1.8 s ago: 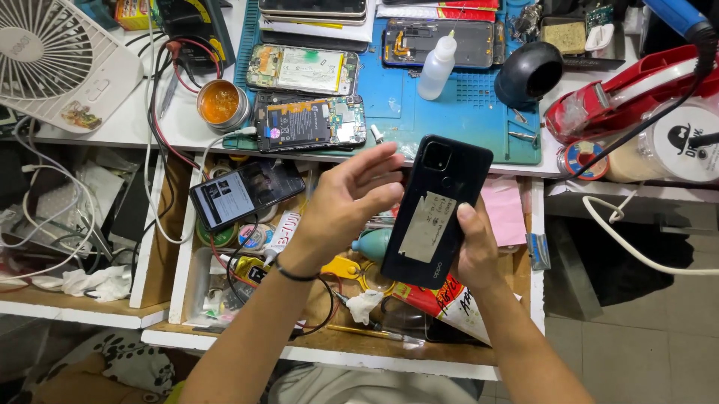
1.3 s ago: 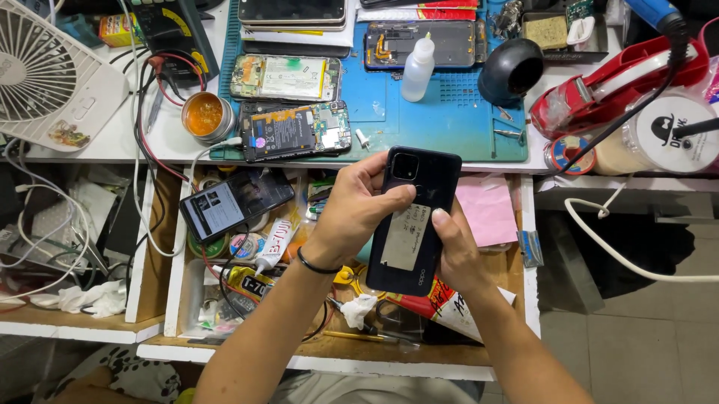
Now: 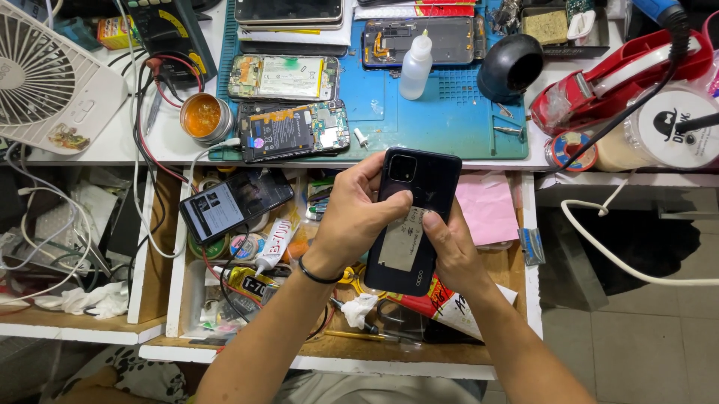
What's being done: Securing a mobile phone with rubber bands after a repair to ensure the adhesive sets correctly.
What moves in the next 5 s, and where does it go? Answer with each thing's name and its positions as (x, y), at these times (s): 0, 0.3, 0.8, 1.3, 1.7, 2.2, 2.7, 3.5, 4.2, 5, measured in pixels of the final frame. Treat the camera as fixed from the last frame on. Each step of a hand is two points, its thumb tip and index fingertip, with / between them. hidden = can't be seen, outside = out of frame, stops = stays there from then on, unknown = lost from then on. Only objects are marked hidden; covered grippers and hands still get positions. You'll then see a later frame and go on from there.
dark blue Oppo phone with white label: (413, 222) (412, 221) (407, 226) (396, 235) (397, 237) (428, 204) (442, 196) (439, 204) (436, 209) (421, 218)
left hand: (410, 193)/(415, 156) (406, 193)/(415, 146) (396, 180)/(404, 143) (411, 197)/(422, 164) (425, 186)/(431, 177) (407, 193)/(385, 130) (421, 258)/(437, 247) (390, 239)/(390, 204) (390, 245)/(389, 216) (380, 195)/(385, 167)
right hand: (432, 209)/(415, 191) (435, 209)/(414, 181) (430, 216)/(413, 177) (405, 239)/(395, 201) (409, 230)/(388, 206) (453, 188)/(431, 172) (470, 185)/(462, 164) (453, 201)/(448, 159) (457, 204)/(425, 174) (442, 218)/(428, 184)

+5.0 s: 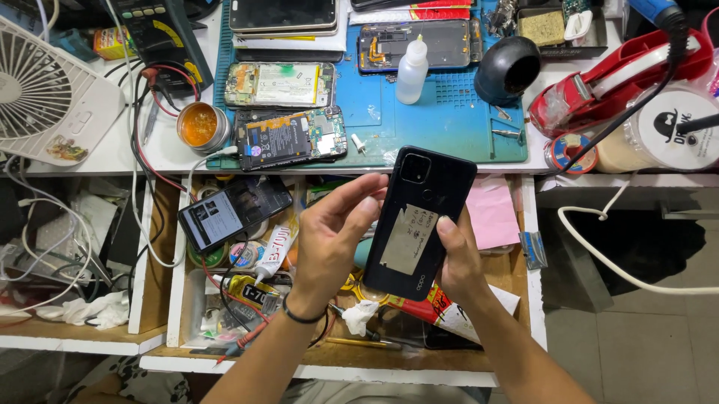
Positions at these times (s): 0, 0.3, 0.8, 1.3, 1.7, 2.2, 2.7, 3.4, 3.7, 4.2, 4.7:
dark blue Oppo phone with white label: (419, 223) (415, 229) (409, 233) (410, 237) (405, 242) (393, 270) (392, 292) (416, 172) (443, 187) (441, 191) (427, 203)
left hand: (376, 201)/(381, 173) (394, 179)/(398, 153) (387, 181)/(394, 162) (382, 177)/(403, 158) (375, 177)/(392, 170) (355, 209)/(382, 206) (341, 242)/(378, 236) (346, 208)/(349, 172) (382, 238)/(381, 201) (370, 241)/(378, 163) (384, 255)/(393, 213)
right hand: (440, 223)/(425, 189) (441, 223)/(426, 187) (434, 225)/(412, 198) (437, 225)/(414, 197) (426, 230)/(402, 201) (414, 250)/(382, 233) (404, 280)/(368, 253) (525, 218)/(443, 184) (468, 196)/(460, 173) (459, 198)/(460, 179) (440, 204)/(436, 195)

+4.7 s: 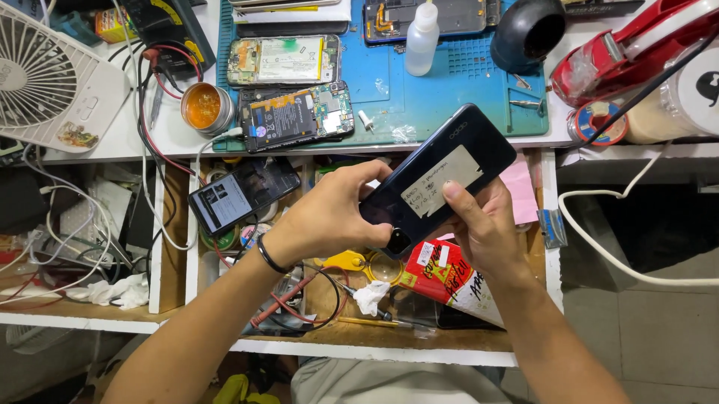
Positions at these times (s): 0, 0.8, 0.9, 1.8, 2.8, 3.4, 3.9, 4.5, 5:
dark blue Oppo phone with white label: (437, 181) (483, 158) (491, 161) (393, 204) (419, 222) (436, 247) (471, 211) (475, 195) (466, 195)
left hand: (392, 236)/(401, 192) (424, 214)/(412, 172) (445, 208)/(428, 175) (376, 170)/(373, 137) (415, 182)/(420, 166) (416, 192)/(430, 164) (412, 252)/(430, 238) (419, 292)/(436, 245) (396, 257)/(404, 241)
right hand: (451, 182)/(447, 172) (495, 170)/(508, 157) (502, 170)/(514, 157) (455, 182)/(416, 161) (428, 222)/(417, 189) (446, 230)/(422, 208) (485, 203)/(461, 194) (498, 189)/(469, 186) (477, 196)/(466, 170)

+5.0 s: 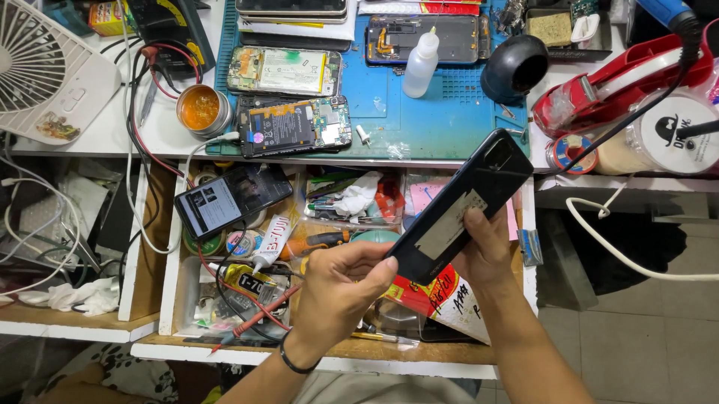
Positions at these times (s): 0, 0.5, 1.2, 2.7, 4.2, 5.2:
dark blue Oppo phone with white label: (460, 209) (436, 221) (413, 235) (406, 238) (390, 261) (391, 279)
left hand: (394, 264)/(400, 250) (404, 227)/(403, 209) (401, 200)/(402, 173) (388, 196)/(389, 165) (410, 213)/(419, 204) (402, 236)/(406, 224)
right hand: (469, 210)/(459, 186) (438, 227)/(434, 197) (419, 234)/(410, 202) (409, 233)/(402, 200) (389, 262)/(381, 256) (391, 274)/(377, 265)

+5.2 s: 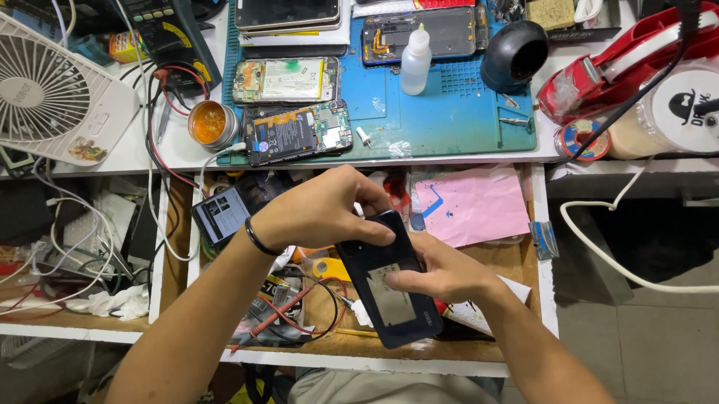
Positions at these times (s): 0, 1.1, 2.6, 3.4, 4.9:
dark blue Oppo phone with white label: (388, 279) (457, 202) (434, 226) (434, 227) (461, 208)
crumpled white tissue: hidden (352, 192) (352, 192) (352, 192) (387, 235)
left hand: (394, 236)/(399, 223) (387, 237)/(396, 221) (430, 209)/(431, 183) (441, 213)/(439, 191) (393, 244)/(401, 225)
right hand: (389, 274)/(376, 266) (471, 201)/(467, 184) (427, 225)/(431, 198) (451, 199)/(431, 190) (495, 172)/(466, 182)

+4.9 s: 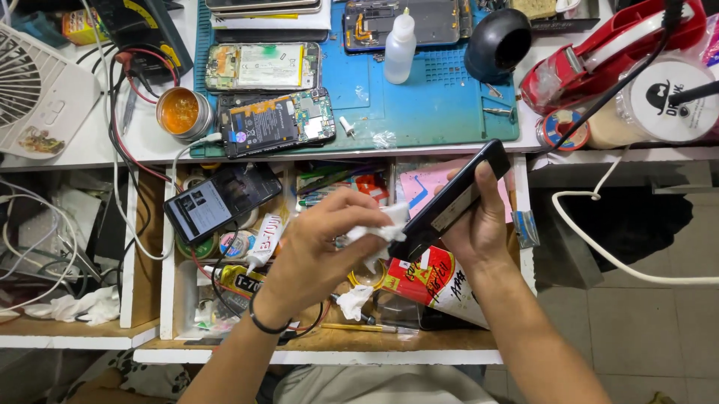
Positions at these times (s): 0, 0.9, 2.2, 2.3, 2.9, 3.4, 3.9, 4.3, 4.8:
dark blue Oppo phone with white label: (449, 202) (412, 236) (421, 224) (419, 226) (433, 218) (397, 268) (368, 203) (392, 201) (413, 183)
crumpled white tissue: (377, 231) (420, 110) (333, 209) (333, 209) (333, 209) (333, 209) hidden hidden hidden
left hand: (383, 240)/(392, 221) (429, 112)/(423, 112) (415, 223)/(415, 158) (422, 211)/(421, 145) (362, 159)/(375, 152) (370, 242)/(388, 256) (350, 209)/(360, 198) (376, 205)/(384, 195) (356, 149)/(387, 155)
right hand: (484, 166)/(455, 176) (425, 199)/(419, 202) (443, 187)/(429, 197) (439, 186)/(425, 196) (462, 184)/(438, 196) (383, 283)/(371, 285) (412, 231)/(448, 141) (387, 233)/(429, 143) (408, 206)/(438, 139)

